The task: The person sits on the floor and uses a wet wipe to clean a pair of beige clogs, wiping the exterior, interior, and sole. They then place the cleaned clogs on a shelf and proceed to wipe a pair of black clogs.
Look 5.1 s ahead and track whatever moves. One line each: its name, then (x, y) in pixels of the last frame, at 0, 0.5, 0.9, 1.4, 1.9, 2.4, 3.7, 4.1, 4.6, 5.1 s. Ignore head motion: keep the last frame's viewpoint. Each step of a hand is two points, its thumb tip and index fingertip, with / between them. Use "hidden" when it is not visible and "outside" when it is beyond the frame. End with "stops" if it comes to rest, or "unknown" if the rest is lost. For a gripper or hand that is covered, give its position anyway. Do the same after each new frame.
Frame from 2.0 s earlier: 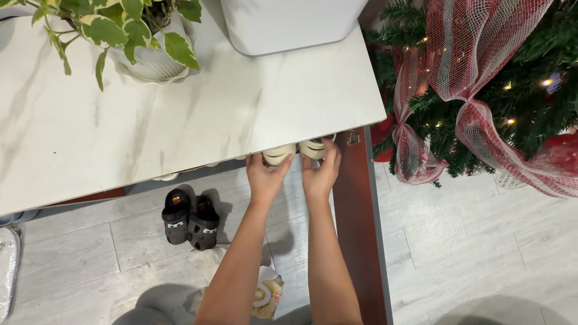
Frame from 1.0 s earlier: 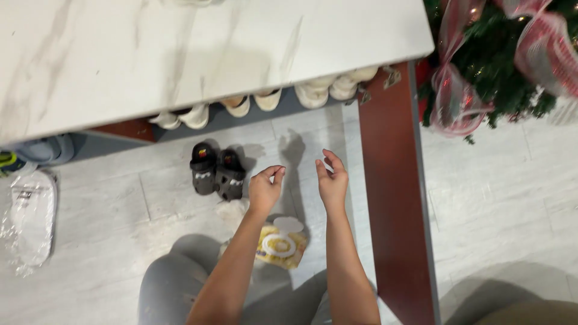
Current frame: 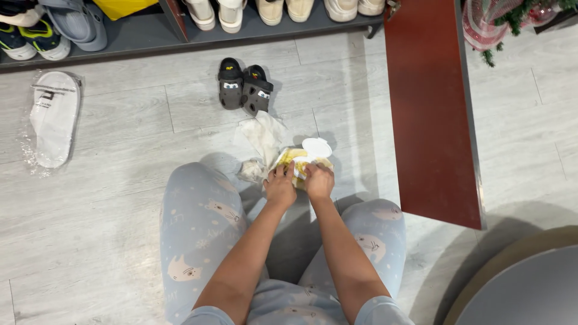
black child's clog with cartoon eyes: (256, 89) (256, 89) (256, 89) (256, 89) (256, 89) (256, 89) (256, 89) (256, 89) (256, 89) (290, 95)
white wet wipe: hidden hidden (307, 166) (329, 149) (316, 170) (316, 167) (324, 149) (314, 135) (275, 85) (318, 99)
left hand: (292, 186)/(293, 160) (292, 186)/(295, 160) (291, 188)/(299, 163) (297, 175)/(295, 159) (312, 157)/(315, 156) (301, 150)/(297, 150) (320, 149)/(309, 120) (310, 157)/(320, 148) (264, 126)/(266, 126) (276, 128)/(257, 106)
right hand: (306, 168)/(306, 166) (312, 167)/(311, 165) (313, 166)/(312, 165) (342, 151)/(339, 152) (337, 167)/(328, 154) (335, 165)/(338, 163) (325, 163)/(309, 146) (331, 133)/(313, 122) (271, 90)/(276, 80) (310, 101)/(307, 98)

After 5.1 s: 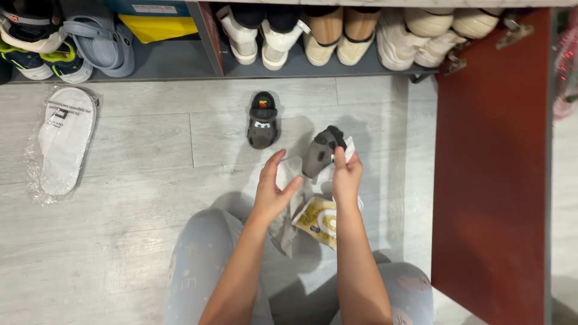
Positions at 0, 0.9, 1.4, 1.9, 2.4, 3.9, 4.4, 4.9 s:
black child's clog with cartoon eyes: (322, 152) (314, 231) (295, 250) (306, 226) (311, 261) (332, 260) (320, 251) (334, 272)
white wet wipe: (348, 150) (371, 232) (302, 231) (367, 261) (329, 235) (349, 211) (338, 228) (360, 210)
left hand: (300, 180)/(282, 152) (283, 212)/(314, 196) (300, 214)/(307, 203) (275, 197)/(301, 189) (311, 224)/(317, 210) (308, 234)/(326, 212) (304, 219)/(314, 230) (307, 240)/(334, 222)
right hand: (339, 151)/(336, 146) (353, 269)/(358, 224) (303, 259)/(318, 233) (397, 265)/(375, 234) (332, 246)/(326, 211) (360, 234)/(349, 215) (341, 265)/(346, 235) (375, 229)/(362, 210)

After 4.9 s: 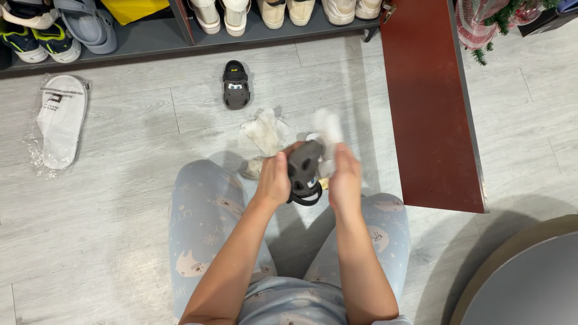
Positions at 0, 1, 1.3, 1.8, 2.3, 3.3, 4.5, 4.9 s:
black child's clog with cartoon eyes: (304, 170) (290, 173) (286, 162) (288, 182) (290, 172) (291, 175) (295, 164) (289, 157)
white wet wipe: (327, 135) (293, 151) (309, 170) (291, 134) (297, 164) (286, 162) (345, 145) (305, 148)
left hand: (279, 150)/(304, 144) (271, 142)/(286, 164) (263, 136)/(280, 154) (278, 141)/(293, 166) (265, 140)/(282, 154) (262, 138)/(298, 146) (254, 140)/(289, 136) (267, 148)/(282, 132)
right hand: (340, 146)/(329, 138) (296, 174)/(289, 169) (345, 161)/(328, 156) (290, 162)/(286, 142) (312, 179)/(297, 175) (309, 179)/(292, 173) (359, 155)/(337, 151) (301, 173)/(301, 157)

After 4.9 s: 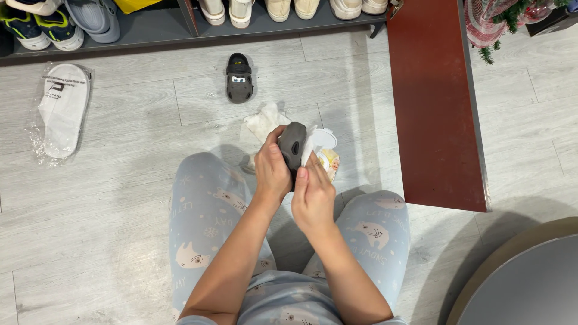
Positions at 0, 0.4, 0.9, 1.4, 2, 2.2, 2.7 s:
black child's clog with cartoon eyes: (293, 153) (284, 151) (291, 152) (293, 160) (286, 161) (294, 158) (280, 152)
white wet wipe: (310, 144) (309, 158) (305, 155) (306, 140) (329, 159) (311, 160) (326, 170)
left hand: (271, 143)/(286, 128) (258, 138)/(273, 123) (278, 139)/(277, 124) (270, 141)/(293, 136) (248, 132)/(283, 132) (265, 139)/(289, 135) (236, 130)/(271, 123)
right hand: (304, 169)/(305, 153) (329, 166)/(315, 171) (308, 172)/(303, 163) (308, 160)/(307, 132) (355, 151)/(335, 150) (316, 161)/(306, 163) (357, 162)/(340, 157)

